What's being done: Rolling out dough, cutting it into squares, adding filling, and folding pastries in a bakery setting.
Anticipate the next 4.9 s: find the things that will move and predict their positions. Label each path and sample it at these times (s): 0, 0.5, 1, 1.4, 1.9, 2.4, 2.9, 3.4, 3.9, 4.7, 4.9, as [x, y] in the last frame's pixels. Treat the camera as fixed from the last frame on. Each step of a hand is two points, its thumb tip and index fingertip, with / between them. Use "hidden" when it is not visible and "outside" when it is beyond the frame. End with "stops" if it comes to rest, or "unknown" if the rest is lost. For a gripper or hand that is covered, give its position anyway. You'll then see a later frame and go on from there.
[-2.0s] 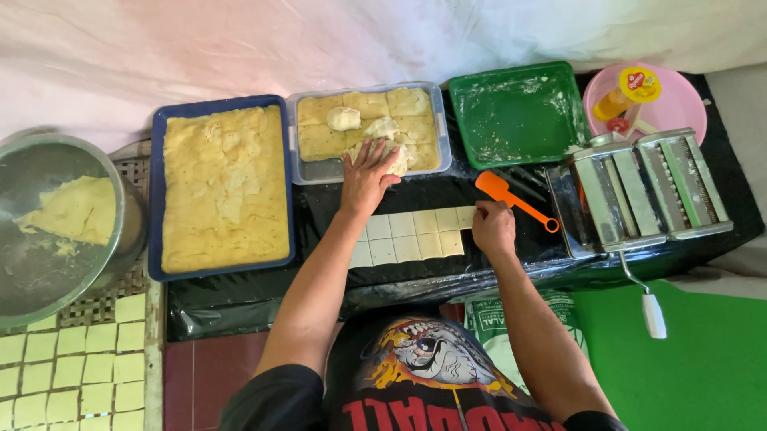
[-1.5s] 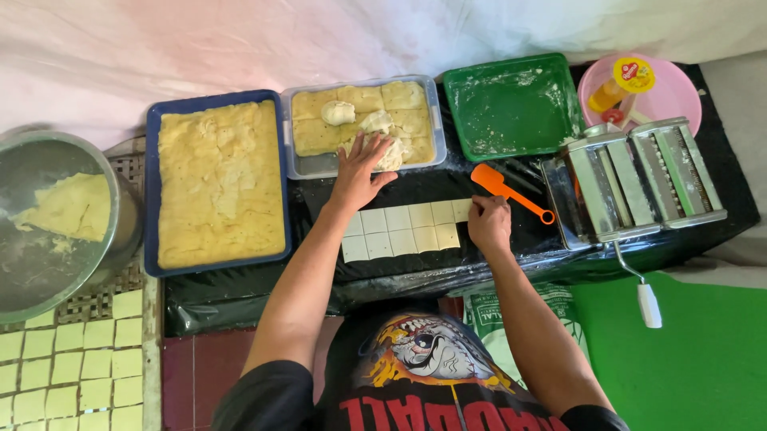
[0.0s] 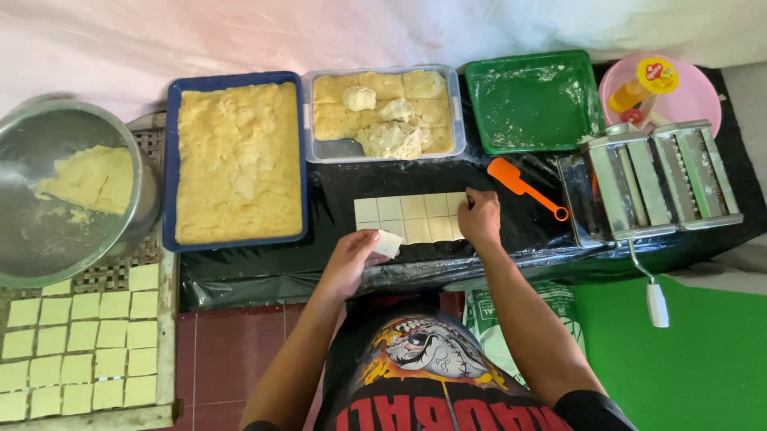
pale dough square: [387, 244] [332, 265] [296, 298] [305, 358] outside outside outside [11, 393] [5, 385] outside outside
pale dough square: [457, 202] [454, 202] [446, 190] [439, 180] [310, 330] [146, 400] [75, 341] [7, 284] [57, 266] [52, 273] [53, 272]
left hand: [379, 234]/[384, 234] [321, 256]/[332, 256] [282, 292]/[292, 286] [291, 359]/[304, 346] outside/[233, 428] outside outside [1, 395]/[27, 384] outside/[24, 373] outside/[21, 368] outside/[21, 367]
right hand: [463, 206]/[467, 192] [459, 201]/[464, 192] [450, 187]/[454, 183] [447, 179]/[450, 167] [296, 328]/[293, 314] [123, 408]/[120, 386] [63, 330]/[51, 318] outside [40, 263]/[35, 263] [34, 271]/[32, 268] [38, 272]/[36, 269]

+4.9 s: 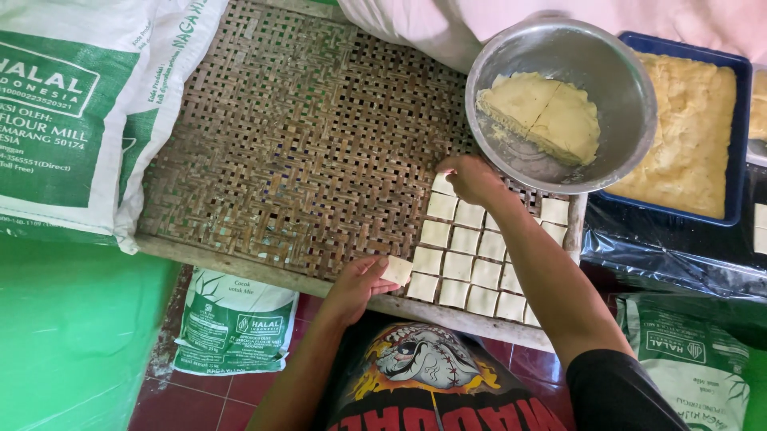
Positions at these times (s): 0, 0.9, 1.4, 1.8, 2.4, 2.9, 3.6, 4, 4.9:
pale dough square: [397, 271] [460, 215] [471, 167] [471, 161] [495, 182] stops
pale dough square: [443, 183] [462, 187] stops
left hand: [383, 260]/[389, 261] [453, 221]/[449, 214] [459, 171]/[461, 165] [460, 164]/[460, 159] [460, 201]/[446, 208] [573, 339]/[586, 334] [721, 368]/[731, 369] outside outside
right hand: [447, 180]/[437, 175] [464, 221]/[466, 214] [479, 176]/[478, 157] [480, 169]/[479, 150] [523, 279]/[524, 269] [627, 375]/[626, 361] outside outside outside

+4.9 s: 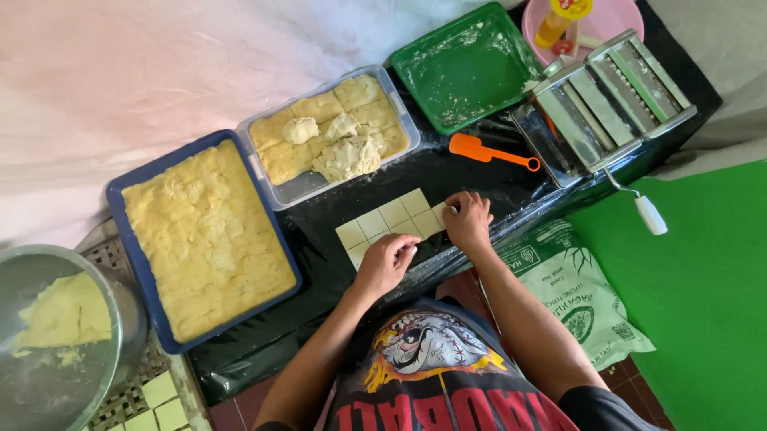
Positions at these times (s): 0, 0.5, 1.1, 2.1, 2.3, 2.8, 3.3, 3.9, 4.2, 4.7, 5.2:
pale dough square: [441, 214] [435, 234] [396, 252] [392, 255] [390, 255] [387, 260] [375, 289] [302, 425] outside outside outside
pale dough square: [415, 201] [415, 201] [415, 201] [415, 201] [415, 201] [417, 203] [410, 216] [314, 363] outside outside outside
left hand: [414, 249]/[418, 240] [440, 236]/[439, 212] [388, 248]/[392, 236] [385, 249]/[390, 237] [383, 248]/[388, 237] [379, 253]/[383, 242] [365, 283]/[370, 271] [285, 424]/[291, 401] outside outside outside
right hand: [446, 212]/[449, 206] [439, 231]/[438, 218] [423, 210]/[426, 191] [422, 206]/[426, 190] [423, 207]/[426, 190] [424, 195]/[428, 188] [429, 206]/[428, 188] [334, 320]/[327, 299] [315, 407]/[304, 383] outside outside

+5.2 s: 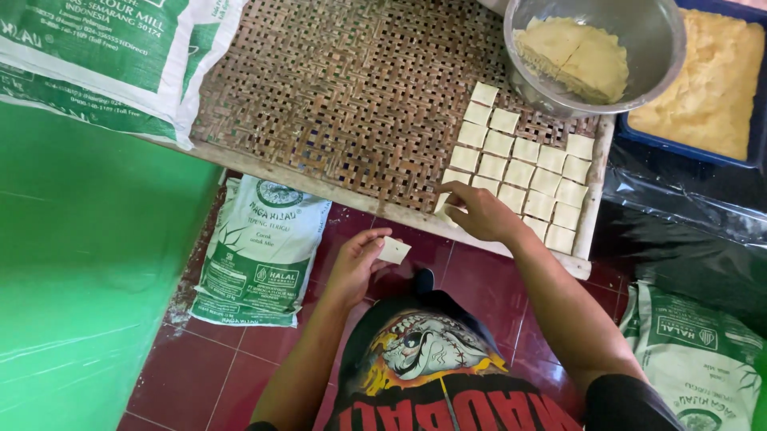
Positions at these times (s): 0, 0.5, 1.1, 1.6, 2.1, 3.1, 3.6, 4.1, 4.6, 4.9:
pale dough square: [393, 250] [368, 216] [357, 202] [374, 206] [408, 194] [425, 179] [427, 178] [438, 177] stops
pale dough square: [446, 212] [406, 192] [407, 194] [417, 196] stops
left hand: [384, 242]/[388, 230] [358, 211]/[364, 202] [352, 195]/[360, 187] [367, 203]/[374, 196] [402, 196]/[410, 185] [418, 184]/[428, 178] [416, 181]/[427, 171] [442, 212]/[444, 206] [581, 278]/[595, 282] [663, 298]/[673, 299]
right hand: [450, 213]/[438, 193] [406, 189]/[393, 171] [407, 189]/[398, 174] [422, 178]/[413, 164] [415, 206]/[420, 188] [435, 181]/[430, 173] [443, 178]/[439, 164] [484, 243]/[484, 234] [608, 316]/[607, 307] [675, 341]/[678, 332]

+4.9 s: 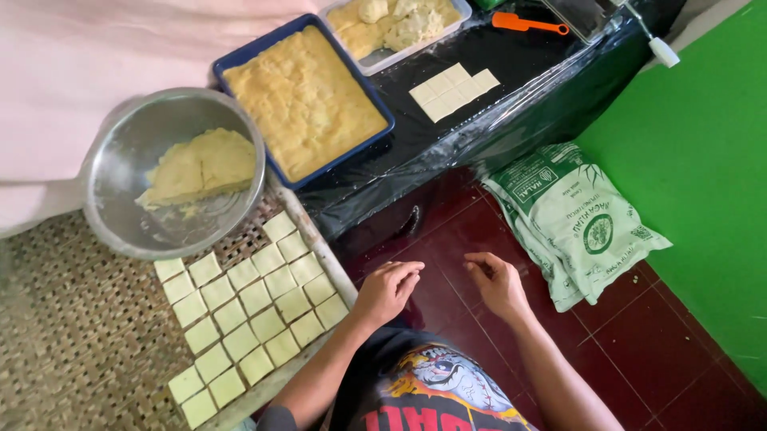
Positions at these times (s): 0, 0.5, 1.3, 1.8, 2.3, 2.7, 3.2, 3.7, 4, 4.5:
pale dough square: [485, 80] [485, 80] [485, 80] [485, 80] [498, 80] [510, 59] [485, 85] [447, 120] [450, 126] [450, 119]
left hand: [416, 277]/[424, 267] [456, 191]/[462, 184] [469, 113]/[470, 104] [463, 106]/[461, 93] [464, 109]/[464, 98] [483, 100]/[487, 76] [467, 121]/[465, 111] [430, 145]/[428, 142] [434, 154]/[432, 148] [437, 151]/[435, 143]
right hand: [469, 269]/[465, 259] [506, 160]/[505, 156] [494, 103]/[491, 91] [493, 95]/[491, 86] [491, 101]/[490, 97] [497, 93]/[497, 88] [487, 92]/[481, 85] [468, 99]/[464, 90] stops

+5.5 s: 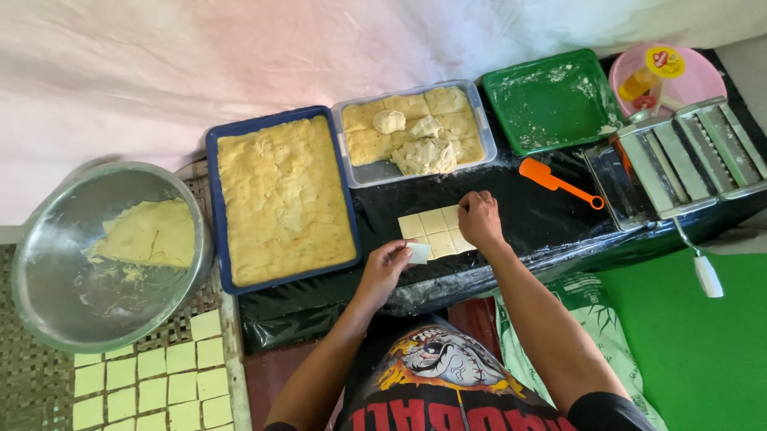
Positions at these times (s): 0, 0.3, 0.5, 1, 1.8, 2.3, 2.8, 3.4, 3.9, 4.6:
pale dough square: [418, 253] [413, 255] [406, 257] [398, 293] outside outside outside outside outside outside
pale dough square: [452, 217] [452, 217] [451, 213] [457, 226] [362, 377] outside outside outside [53, 415] outside
left hand: [415, 251]/[414, 244] [407, 251]/[410, 246] [399, 253]/[402, 250] [390, 289]/[395, 281] outside/[308, 425] outside outside outside outside outside/[38, 421]
right hand: [459, 211]/[461, 205] [457, 206]/[459, 202] [460, 207]/[459, 204] [464, 223]/[464, 208] [357, 372]/[351, 354] outside outside outside [42, 418]/[25, 407] outside/[20, 419]

